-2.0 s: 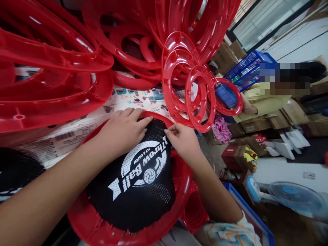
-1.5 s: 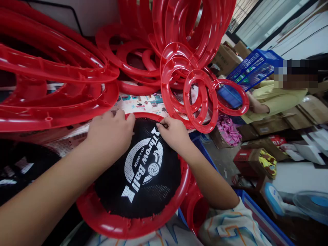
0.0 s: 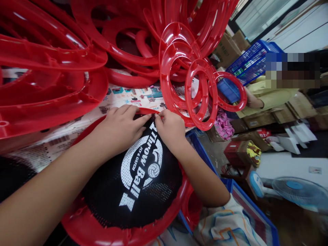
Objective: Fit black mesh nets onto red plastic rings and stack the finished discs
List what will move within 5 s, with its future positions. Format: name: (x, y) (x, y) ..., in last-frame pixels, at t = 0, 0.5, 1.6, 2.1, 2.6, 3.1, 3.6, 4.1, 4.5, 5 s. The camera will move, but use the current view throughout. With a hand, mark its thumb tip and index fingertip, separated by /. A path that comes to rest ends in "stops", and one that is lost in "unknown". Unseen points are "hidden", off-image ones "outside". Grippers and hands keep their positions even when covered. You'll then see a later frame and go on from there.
left hand: (143, 127)/(149, 115) (145, 126)/(149, 115) (144, 125)/(149, 114) (144, 126)/(149, 114) (144, 125)/(149, 114) (135, 127)/(136, 110) (151, 129)/(148, 106) (151, 131)/(153, 114) (150, 131)/(154, 116) (150, 131)/(153, 116)
right hand: (158, 114)/(159, 117) (159, 115)/(159, 119) (165, 116)/(164, 119) (166, 115)/(166, 117) (168, 118)/(168, 122) (159, 127)/(160, 129) (161, 118)/(160, 122) (163, 116)/(163, 119) stops

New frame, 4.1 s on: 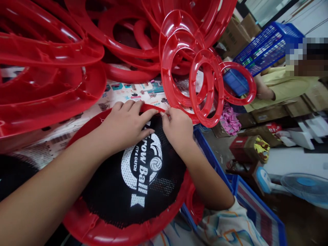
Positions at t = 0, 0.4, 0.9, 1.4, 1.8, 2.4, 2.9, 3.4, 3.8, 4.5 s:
right hand: (165, 112)/(165, 116) (164, 112)/(165, 114) (164, 112)/(165, 116) (166, 124)/(167, 128) (171, 117)/(171, 123) (173, 117)/(173, 123) (171, 115)/(171, 123) (180, 123)/(178, 130) (172, 135)/(172, 141) (178, 127)/(176, 131)

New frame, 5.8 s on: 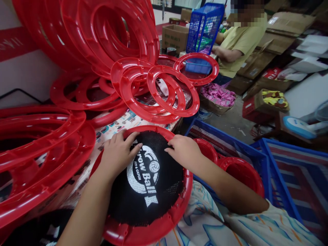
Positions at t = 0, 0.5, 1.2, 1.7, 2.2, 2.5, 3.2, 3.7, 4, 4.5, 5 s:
right hand: (166, 148)/(169, 147) (164, 144)/(166, 140) (167, 133)/(168, 125) (166, 136)/(167, 129) (169, 146)/(174, 149) (173, 142)/(174, 147) (174, 140)/(175, 144) (176, 141)/(178, 146) (176, 150)/(180, 155) (180, 147)/(181, 153) (180, 149)/(183, 155)

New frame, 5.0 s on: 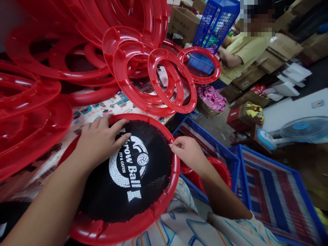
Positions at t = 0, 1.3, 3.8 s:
red plastic ring with pegs: (119, 178) (127, 175) (77, 192)
black mesh net with white logo: (124, 171) (129, 167) (91, 173)
right hand: (171, 145)/(174, 151) (174, 147)/(176, 150) (239, 105)/(216, 117)

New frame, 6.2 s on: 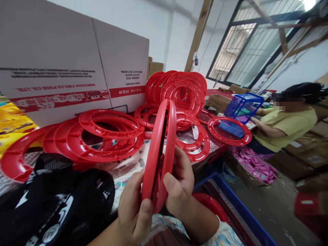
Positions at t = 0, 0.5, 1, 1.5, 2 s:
red plastic ring with pegs: (155, 154) (155, 151) (155, 148) (157, 147) (156, 150)
red ribbed plastic cover ring: (168, 154) (167, 149) (167, 145) stops
right hand: (164, 172)/(167, 144) (164, 165)/(159, 143) (160, 163)/(154, 150) (163, 164)/(155, 154) (165, 163)/(154, 155)

